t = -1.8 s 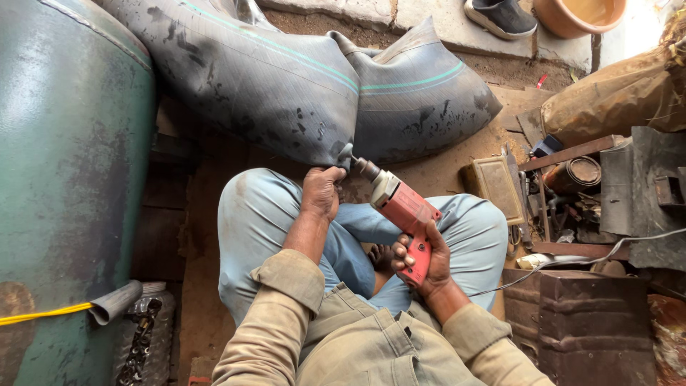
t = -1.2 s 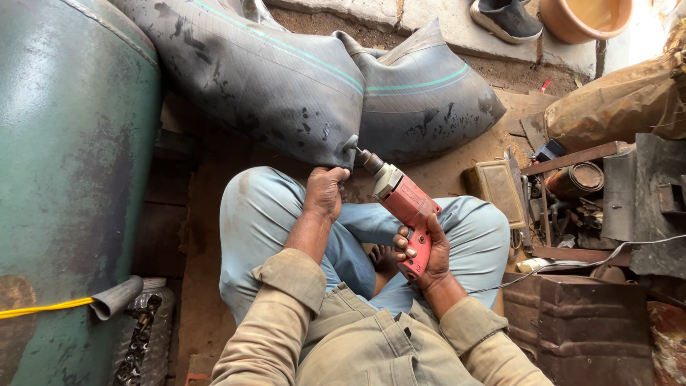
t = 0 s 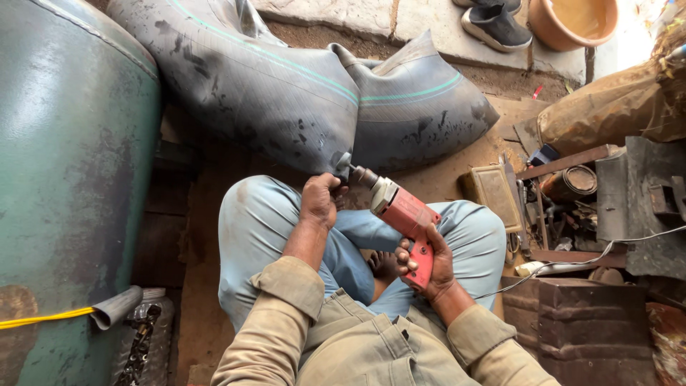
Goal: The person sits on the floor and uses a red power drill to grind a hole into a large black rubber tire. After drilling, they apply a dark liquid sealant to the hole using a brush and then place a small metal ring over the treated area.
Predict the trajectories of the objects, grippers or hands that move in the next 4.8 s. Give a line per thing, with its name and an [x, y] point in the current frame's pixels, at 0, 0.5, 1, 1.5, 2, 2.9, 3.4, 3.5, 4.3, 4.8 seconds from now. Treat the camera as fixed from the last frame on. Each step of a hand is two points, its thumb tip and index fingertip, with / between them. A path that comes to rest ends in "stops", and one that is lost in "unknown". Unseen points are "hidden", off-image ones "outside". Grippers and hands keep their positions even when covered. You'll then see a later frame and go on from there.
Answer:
red power drill: [407, 216] [431, 211] [432, 170] [488, 148] outside outside stops
grey power cord: [600, 255] [600, 255] [600, 255] hidden hidden hidden hidden hidden hidden outside
left hand: [333, 174]/[339, 174] [309, 157]/[332, 166] [313, 155]/[338, 164] [315, 168]/[335, 180] [327, 158]/[325, 163] [402, 114]/[420, 125] [423, 89]/[451, 100] [432, 94]/[456, 105] [353, 174]/[357, 171] [378, 175]/[378, 175]
right hand: [432, 223]/[405, 239] [456, 231]/[428, 242] [472, 224]/[440, 228] [509, 216]/[482, 211] [619, 252]/[603, 234] [610, 196]/[580, 198] [466, 146]/[465, 148] [469, 149]/[467, 149] outside outside

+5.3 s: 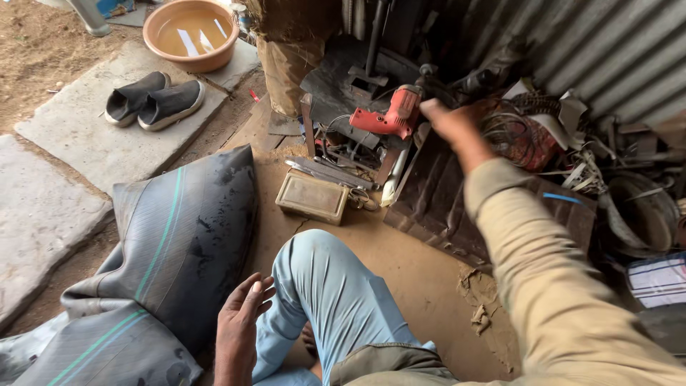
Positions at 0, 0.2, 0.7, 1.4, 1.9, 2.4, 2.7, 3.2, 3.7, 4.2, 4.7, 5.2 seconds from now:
red power drill: [394, 114] [402, 114] [391, 124] [504, 183] [568, 256] [567, 238] stops
rusty sealant tin can: hidden hidden hidden hidden hidden hidden hidden [341, 141] [275, 219] [282, 237] [277, 229] [275, 229]
round metal tin lid: hidden hidden hidden hidden hidden hidden hidden [348, 144] [290, 228] stops
left hand: [256, 285]/[259, 277] [264, 287]/[260, 278] [335, 229]/[319, 212] [293, 230]/[285, 219] [306, 212]/[296, 209] [311, 257]/[288, 254] [317, 281]/[285, 263] [318, 283]/[288, 266] [260, 262]/[278, 275] [262, 237]/[275, 249] [260, 236]/[270, 242] [263, 236]/[272, 240]
right hand: [431, 97]/[453, 102] [384, 112]/[420, 105] [389, 132]/[394, 132] [493, 186]/[521, 183] [558, 259]/[597, 254] [347, 190]/[349, 177] [344, 149]/[357, 135] [340, 158]/[351, 131] [290, 248]/[290, 203] [335, 197]/[335, 185] [387, 173]/[388, 170] [374, 176]/[376, 176]

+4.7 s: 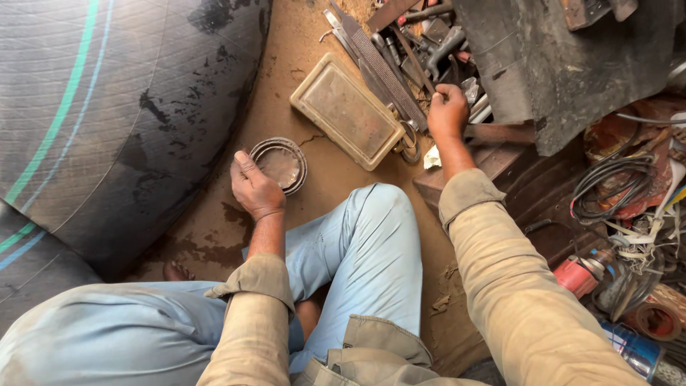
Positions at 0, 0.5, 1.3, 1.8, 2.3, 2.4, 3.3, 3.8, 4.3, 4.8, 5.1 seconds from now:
rusty sealant tin can: [278, 167] [280, 170] [289, 168] [290, 163] [283, 160] [289, 160] hidden hidden [317, 199] stops
small worn brush: hidden hidden hidden hidden [465, 111] [464, 134] outside outside outside outside outside
left hand: [239, 152]/[247, 151] [244, 155]/[252, 154] [253, 153]/[257, 149] [255, 149]/[258, 146] [249, 146]/[253, 146] [255, 146]/[253, 150] outside outside outside outside outside/[192, 371]
right hand: [437, 93]/[439, 89] [421, 93]/[422, 92] [419, 112]/[421, 101] [453, 112]/[466, 107] [470, 123]/[475, 116] [480, 146]/[480, 140] [382, 364]/[366, 355] outside outside/[239, 378] [243, 362]/[232, 347] [246, 342]/[243, 331]

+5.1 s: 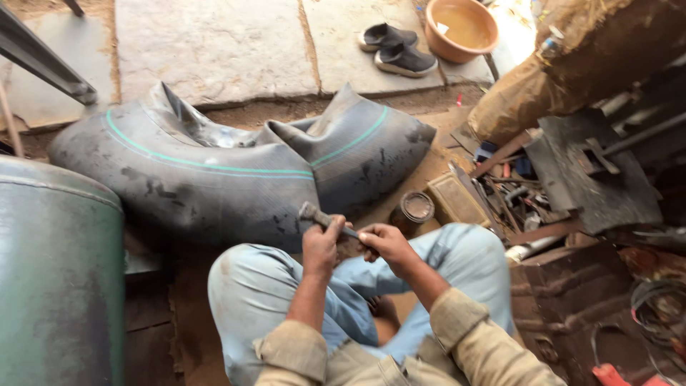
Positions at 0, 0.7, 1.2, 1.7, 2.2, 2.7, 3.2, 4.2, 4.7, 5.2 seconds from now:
rusty sealant tin can: [412, 212] [412, 212] [412, 212] [412, 212] [403, 208] [366, 218] [369, 229] [370, 236] [363, 223] [370, 224]
round metal tin lid: [417, 206] [417, 206] [417, 206] [417, 206] [407, 203] [368, 214] [371, 225] [374, 231] [368, 218] [375, 216]
small worn brush: [330, 223] [334, 234] [372, 184] [360, 162] [348, 140] stops
left hand: [339, 217]/[343, 219] [340, 227]/[341, 235] [327, 229]/[331, 240] [334, 233]/[336, 241] [337, 231]/[337, 237] [342, 237]/[339, 241] [347, 243]/[341, 248] [356, 232]/[349, 230] [354, 229]/[344, 223] [283, 217]/[282, 214]
right hand: [363, 234]/[358, 236] [359, 254]/[353, 256] [368, 198]/[366, 203] [415, 188]/[416, 191] [396, 224]/[413, 186] [365, 241]/[365, 201] [371, 249]/[371, 216] [374, 256]/[365, 215] [367, 241]/[365, 208] [369, 240]/[372, 206]

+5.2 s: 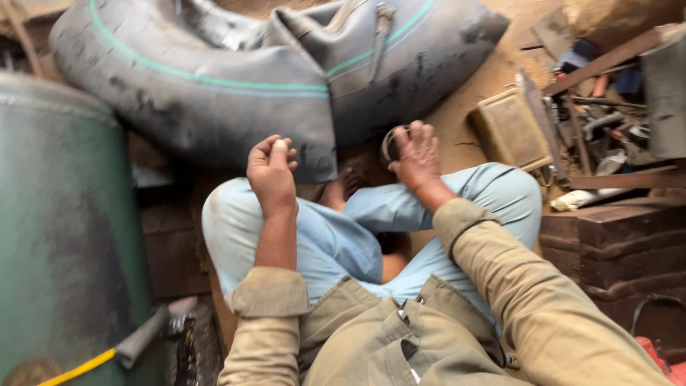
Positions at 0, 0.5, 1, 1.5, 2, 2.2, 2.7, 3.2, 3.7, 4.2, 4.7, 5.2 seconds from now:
round metal tin lid: [398, 143] [446, 124] [407, 43] stops
small worn brush: [379, 39] [379, 39] [379, 39] [374, 35] [407, 64] [507, 43] [425, 148] [411, 151] [398, 151] [430, 144] [451, 140] [416, 151]
left hand: [287, 142]/[287, 137] [316, 153]/[318, 151] [319, 150]/[321, 149] [318, 152]/[319, 150] [320, 152]/[323, 154] [319, 158]/[324, 163] [300, 164]/[329, 166] [299, 159]/[313, 159] stops
right hand: [391, 166]/[398, 128] [464, 110]/[452, 111] [456, 59]/[436, 71] [368, 71]/[382, 75] [450, 60]/[448, 54] [545, 44]/[532, 41] [445, 132]/[442, 126] [418, 148]/[418, 139] [400, 154]/[399, 145] [470, 146]/[463, 135] [500, 142]/[487, 133] [440, 148]/[437, 140]

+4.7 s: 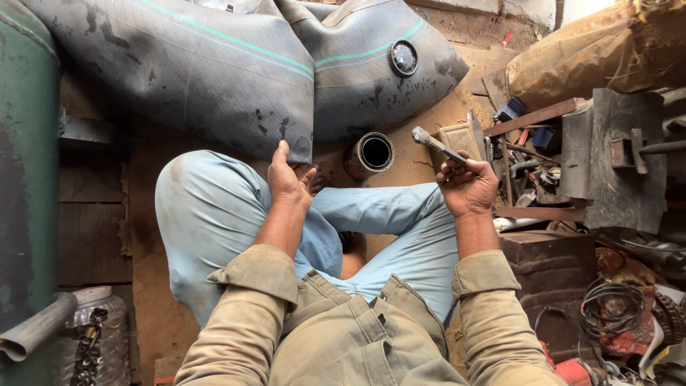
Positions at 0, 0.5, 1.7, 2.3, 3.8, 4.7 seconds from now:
small worn brush: [439, 147] [406, 155] [418, 149] [424, 151] stops
right hand: [471, 161]/[461, 152] [418, 158]/[415, 151] [440, 162]/[437, 150] stops

